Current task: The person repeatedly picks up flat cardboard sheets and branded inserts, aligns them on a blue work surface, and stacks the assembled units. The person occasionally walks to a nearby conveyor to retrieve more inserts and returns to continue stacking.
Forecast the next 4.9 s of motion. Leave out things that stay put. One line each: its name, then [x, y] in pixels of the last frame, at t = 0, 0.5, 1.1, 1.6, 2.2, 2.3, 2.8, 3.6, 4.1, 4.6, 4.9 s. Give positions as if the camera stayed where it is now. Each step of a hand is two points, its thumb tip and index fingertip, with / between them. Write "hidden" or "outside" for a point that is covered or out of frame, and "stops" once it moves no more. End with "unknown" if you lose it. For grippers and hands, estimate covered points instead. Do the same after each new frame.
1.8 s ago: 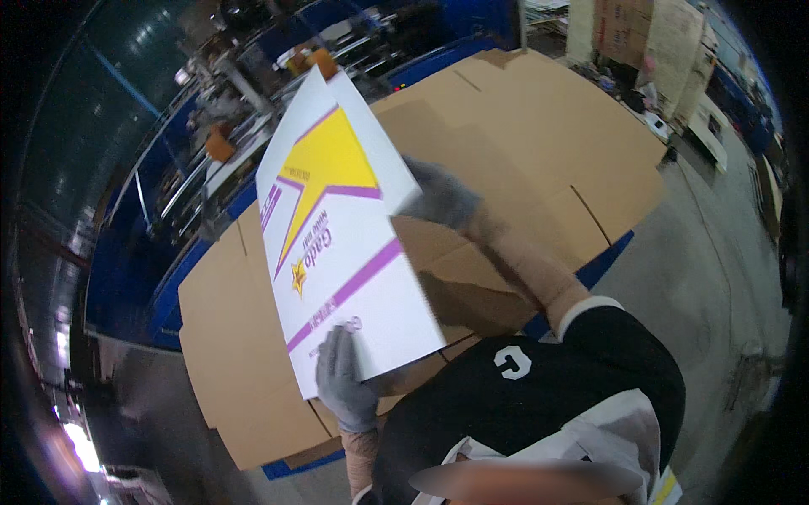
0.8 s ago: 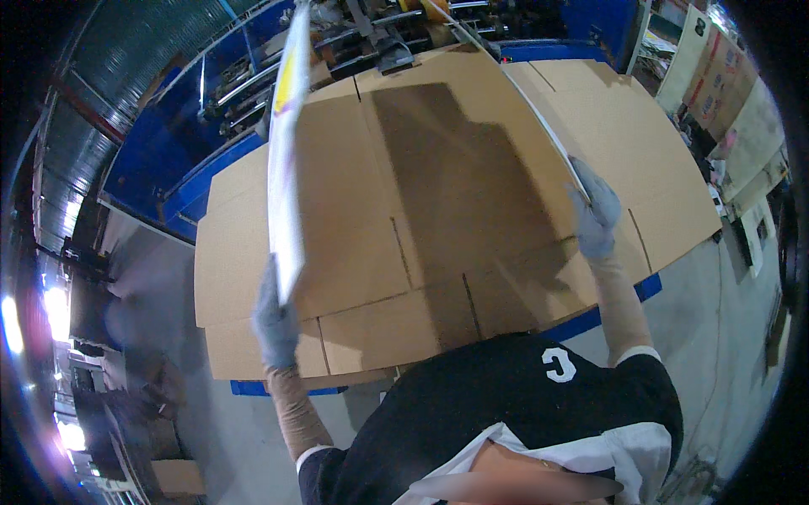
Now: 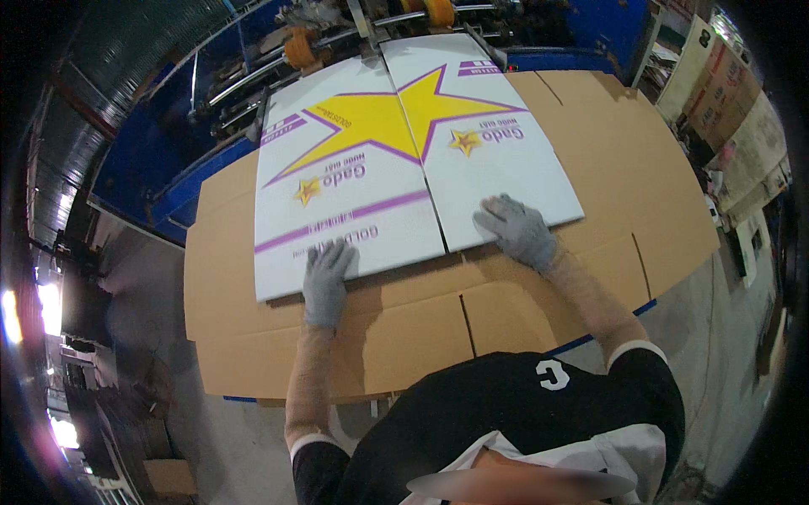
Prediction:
cardboard box blank with star print: [411, 158] [369, 139] [369, 139] [369, 139] [369, 139] [369, 139] hidden hidden hidden hidden hidden
cardboard box blank with star print: [455, 284] [455, 284] [414, 311] [404, 315] [403, 359] [397, 387] [455, 326] [462, 326] [471, 353] [471, 323] [453, 288]
left hand: [336, 266]/[349, 243] [302, 357]/[275, 347] [261, 431]/[258, 429] [271, 412]/[260, 431] [254, 454]/[238, 445] [251, 469]/[230, 457] [381, 444]/[386, 428] [255, 427]/[242, 425] [350, 415]/[356, 395] [413, 407]/[426, 389] [385, 349]/[395, 326]
right hand: [497, 226]/[479, 211] [516, 214]/[520, 193] [539, 312]/[540, 294] [538, 302]/[539, 287] [539, 305]/[537, 289] [546, 301]/[537, 290] [500, 238]/[468, 239] [676, 349]/[672, 337] [631, 332]/[645, 311] [510, 385]/[501, 369] [478, 332]/[468, 316]

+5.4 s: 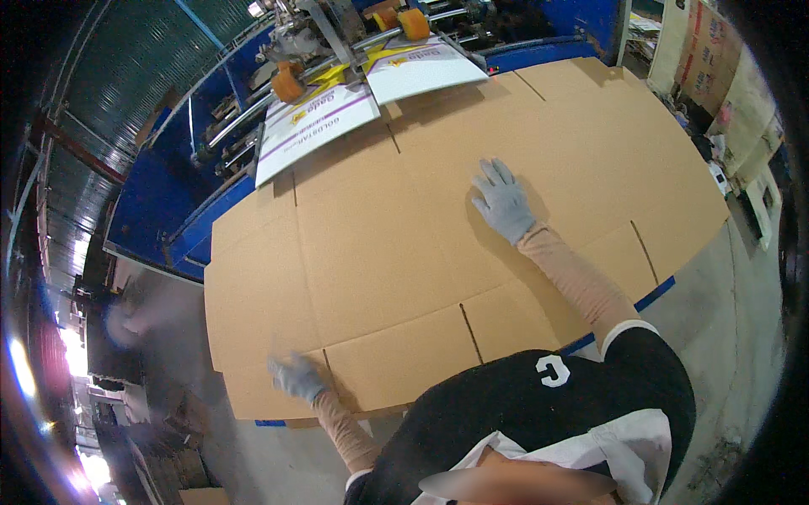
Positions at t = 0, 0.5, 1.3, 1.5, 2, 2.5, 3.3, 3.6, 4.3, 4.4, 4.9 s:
cardboard box blank with star print: [442, 240] [440, 231] [412, 222] [425, 205] [441, 194] [442, 202] [432, 173] [432, 174] [436, 187] [439, 192] [442, 184]
left hand: [293, 350]/[272, 355] [251, 399]/[250, 398] [311, 355]/[305, 335] [354, 339]/[357, 306] [321, 307]/[304, 291] [254, 324]/[240, 311] [406, 298]/[417, 273] [402, 306]/[407, 273] [263, 214]/[267, 215] [266, 218]/[269, 221] [266, 207]/[262, 220]
right hand: [477, 201]/[477, 180] [493, 236]/[494, 220] [507, 111]/[475, 140] [447, 69]/[426, 97] [538, 141]/[525, 144] [688, 234]/[681, 219] [515, 246]/[497, 232] [526, 239]/[513, 217] [504, 65]/[503, 81] [506, 66]/[501, 84] [501, 72]/[511, 75]

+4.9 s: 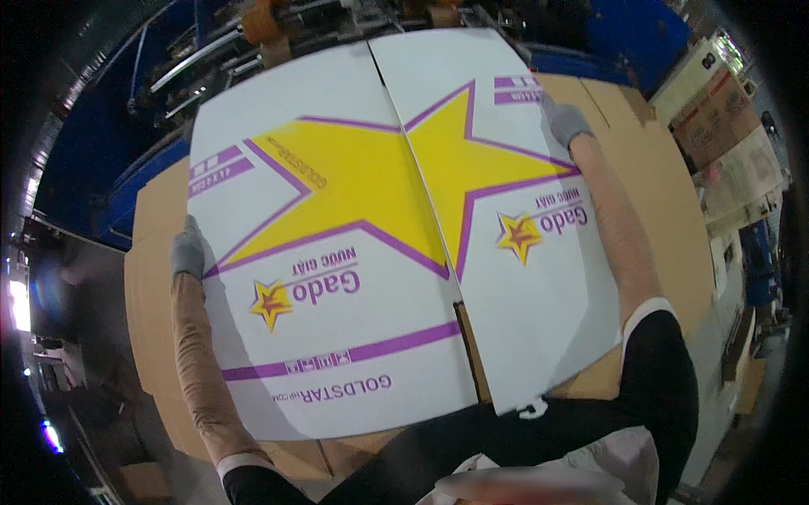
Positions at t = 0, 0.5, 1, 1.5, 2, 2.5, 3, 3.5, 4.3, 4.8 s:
cardboard box blank with star print: [417, 215] [418, 244] [419, 218] [410, 200] [358, 85] [358, 85] [358, 85] [358, 85] hidden hidden
cardboard box blank with star print: [657, 202] [657, 202] [657, 202] [657, 202] [657, 202] [405, 480] outside [469, 355] [462, 307] [470, 356]
left hand: [190, 217]/[187, 227] [186, 218]/[182, 236] [362, 387]/[344, 344] [362, 370]/[353, 344] [345, 379]/[307, 355] [242, 466]/[235, 475] [249, 502]/[233, 490] outside outside outside
right hand: [539, 101]/[545, 105] [535, 111]/[540, 114] [509, 322]/[512, 279] [509, 339]/[508, 301] [463, 259]/[469, 219] [519, 417]/[520, 401] [542, 417]/[543, 400] [652, 420]/[589, 417] [666, 388]/[668, 381] [667, 440]/[684, 426]

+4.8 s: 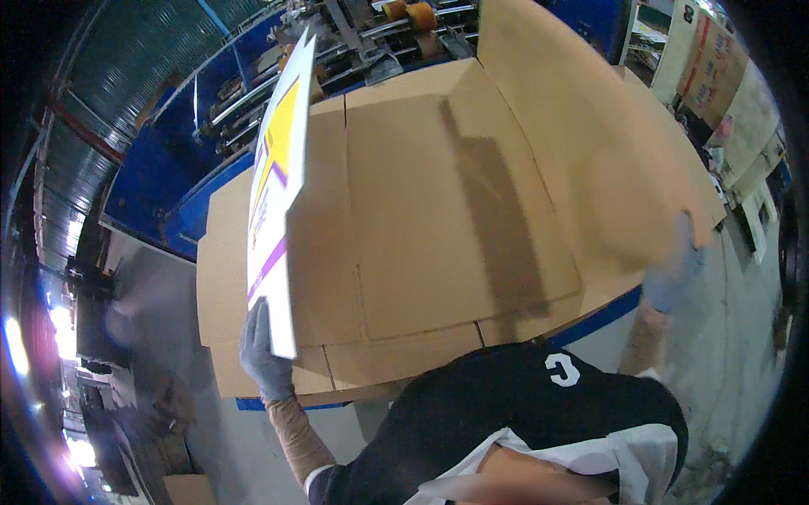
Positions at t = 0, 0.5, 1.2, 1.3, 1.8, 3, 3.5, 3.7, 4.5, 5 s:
cardboard box blank with star print: [436, 202] [420, 180] [407, 171] [406, 155] [415, 174] [408, 140] [398, 119] [383, 90] [341, 87] [341, 87]
cardboard box blank with star print: [404, 357] [404, 357] [404, 357] [404, 357] [404, 357] [404, 357] [404, 357] [404, 357] [402, 262] [351, 325]
left hand: [279, 324]/[265, 303] [397, 312]/[409, 289] [384, 309]/[391, 284] [337, 278]/[321, 260] [253, 204]/[251, 207] [311, 221]/[299, 212] [369, 239]/[354, 210] [349, 201]/[327, 180] [283, 377]/[272, 390] [244, 401]/[241, 392]
right hand: [662, 228]/[674, 207] [492, 273]/[473, 258] [492, 266]/[481, 247] [510, 203]/[510, 181] [501, 65]/[490, 85] [477, 182]/[476, 149] [493, 197]/[484, 162] [466, 138]/[464, 109] [517, 218]/[514, 197] [526, 227]/[525, 209]

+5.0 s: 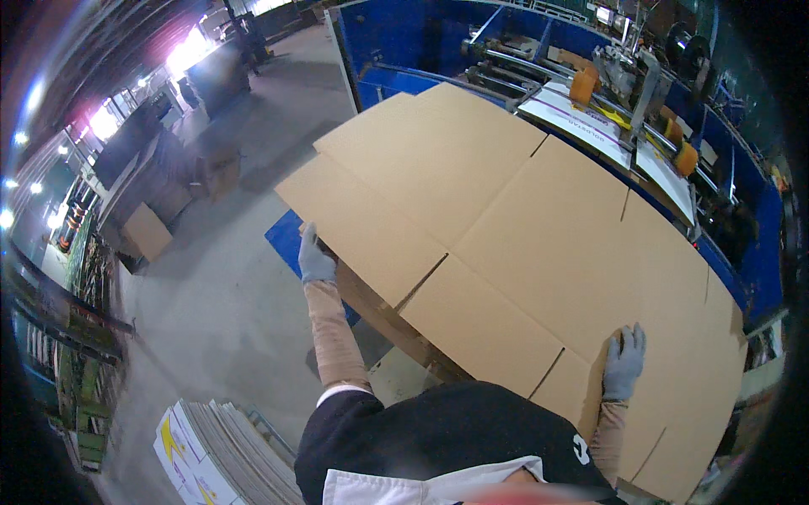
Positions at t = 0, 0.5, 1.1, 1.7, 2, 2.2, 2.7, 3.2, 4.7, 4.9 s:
cardboard box blank with star print: [531, 265] [563, 264] [562, 276] [545, 288] [588, 277] [607, 276] [586, 266] [570, 259] [583, 269] [587, 265]
left hand: [314, 224]/[318, 216] [505, 327]/[530, 303] [492, 333]/[518, 309] [401, 217]/[413, 193] [441, 223]/[457, 201] [483, 264]/[517, 248] [488, 325]/[513, 317] [475, 168]/[463, 173] [455, 136]/[439, 145] [461, 137]/[443, 143]
right hand: [617, 342]/[627, 331] [689, 301]/[662, 291] [654, 318]/[643, 304] [643, 481]/[648, 471] [672, 426]/[688, 419] [661, 355]/[680, 341] [555, 377]/[569, 350] [690, 307]/[676, 303] [680, 271]/[682, 281] [687, 287]/[683, 286]

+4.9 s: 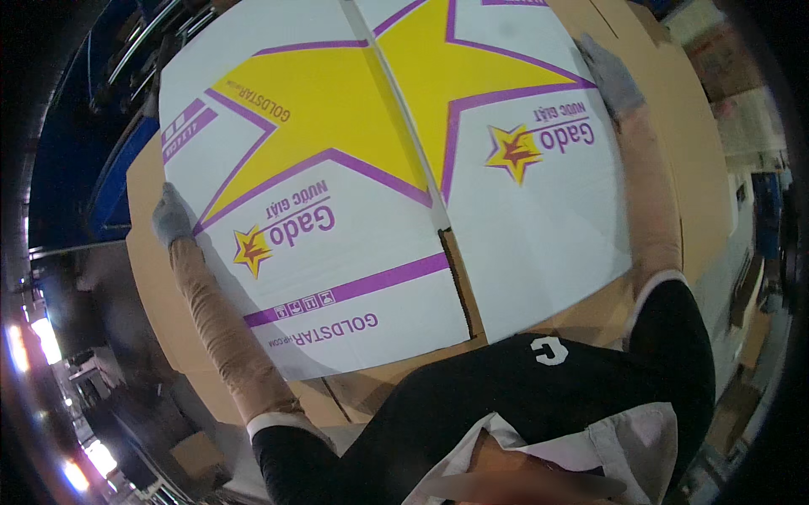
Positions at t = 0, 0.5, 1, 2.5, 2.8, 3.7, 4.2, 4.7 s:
cardboard box blank with star print: [404, 164] [408, 169] [398, 144] [427, 214] [427, 236] [426, 352] stops
cardboard box blank with star print: [695, 189] [695, 189] [695, 189] [695, 189] [695, 189] [458, 456] [453, 494] [449, 339]
left hand: [167, 183]/[170, 199] [163, 184]/[165, 195] [169, 183]/[174, 199] [374, 322]/[357, 294] [358, 294]/[339, 269] [318, 469]/[316, 471] [330, 499]/[315, 498] outside
right hand: [578, 36]/[566, 34] [588, 62]/[579, 38] outside [518, 281]/[534, 227] [499, 255]/[514, 205] [530, 414]/[535, 404] [543, 428]/[547, 417] [654, 402]/[651, 396]

